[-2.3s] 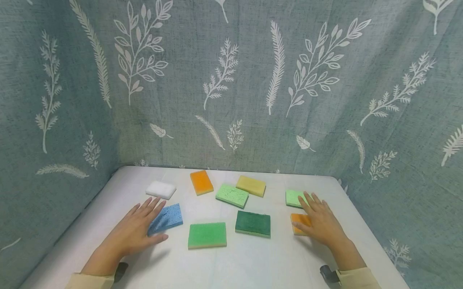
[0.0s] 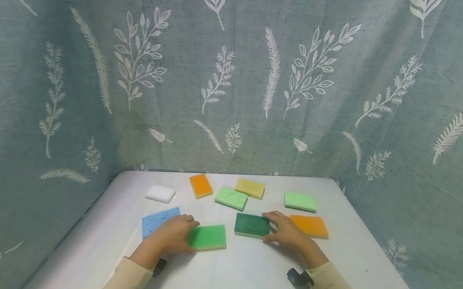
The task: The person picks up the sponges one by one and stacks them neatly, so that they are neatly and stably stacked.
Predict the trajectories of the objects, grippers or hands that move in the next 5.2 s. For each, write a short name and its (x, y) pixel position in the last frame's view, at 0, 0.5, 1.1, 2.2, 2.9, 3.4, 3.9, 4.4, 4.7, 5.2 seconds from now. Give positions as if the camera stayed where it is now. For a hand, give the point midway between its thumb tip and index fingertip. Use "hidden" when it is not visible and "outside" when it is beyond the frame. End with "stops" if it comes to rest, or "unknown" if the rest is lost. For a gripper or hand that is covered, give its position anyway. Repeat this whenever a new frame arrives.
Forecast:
bright green and yellow sponge: (208, 237) (211, 230) (217, 223) (232, 223) (239, 225) stops
dark green sponge: (252, 226) (252, 226) (245, 231) (242, 237) (240, 240) stops
left hand: (192, 237) (195, 230) (202, 223) (218, 223) (225, 225) (226, 225) (222, 225) (222, 225) (216, 222) (191, 217)
right hand: (256, 225) (256, 225) (250, 228) stops

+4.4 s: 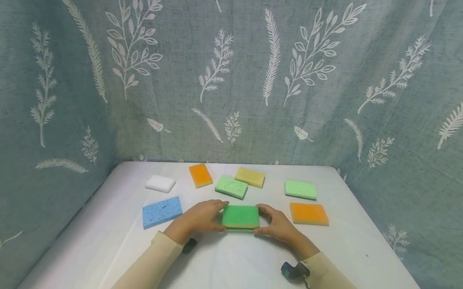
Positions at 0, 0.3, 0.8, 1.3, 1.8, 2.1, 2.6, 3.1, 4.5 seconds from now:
blue sponge: (162, 212) (162, 212) (162, 212) (162, 212) (166, 210) (167, 210) (175, 206) (192, 200) (227, 201)
left hand: (222, 215) (215, 212) (191, 208) (169, 208) (157, 213) (157, 213) (163, 208) (178, 202) (214, 204)

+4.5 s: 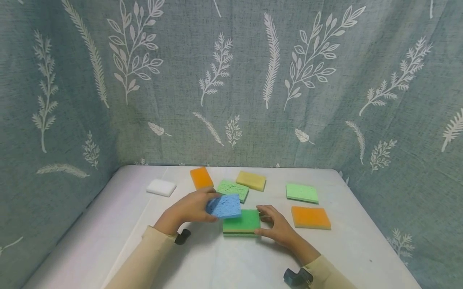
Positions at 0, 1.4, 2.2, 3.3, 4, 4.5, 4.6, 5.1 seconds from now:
blue sponge: (223, 206) (242, 215) hidden (241, 216) stops
left hand: (214, 207) (233, 213) unknown

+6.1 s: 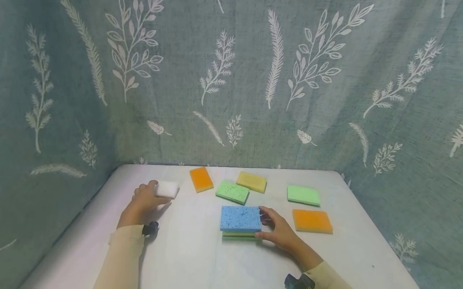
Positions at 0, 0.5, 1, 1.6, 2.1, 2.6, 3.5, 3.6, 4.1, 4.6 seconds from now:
white sponge: (166, 189) (171, 192) (176, 194) (190, 192) (201, 192) (209, 195) (219, 196) (219, 195) (229, 200) (240, 208)
left hand: (159, 192) (159, 196) (163, 196) (178, 194) (188, 194) (195, 196) (205, 198) (206, 198) (214, 202) (225, 209)

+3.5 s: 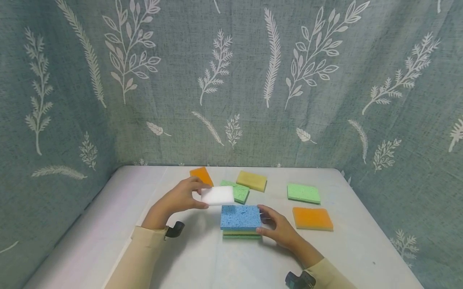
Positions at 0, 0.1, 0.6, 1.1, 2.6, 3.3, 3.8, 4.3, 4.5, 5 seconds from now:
white sponge: (218, 195) (218, 195) (228, 199) (239, 207) (244, 215) stops
left hand: (205, 197) (206, 197) (214, 202) (225, 208) (231, 215) (230, 216) (225, 212) (208, 196) (204, 191) (195, 179)

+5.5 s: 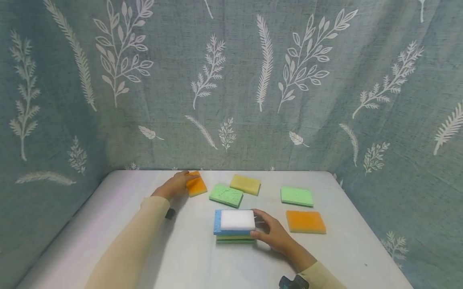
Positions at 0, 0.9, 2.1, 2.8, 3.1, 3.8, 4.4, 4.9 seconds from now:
orange and yellow sponge: (196, 184) (195, 189) (193, 196) (200, 197) (202, 198) (211, 198) (221, 203) (229, 207)
left hand: (186, 182) (181, 186) (180, 197) (188, 199) (190, 199) (199, 200) (208, 204) (214, 208)

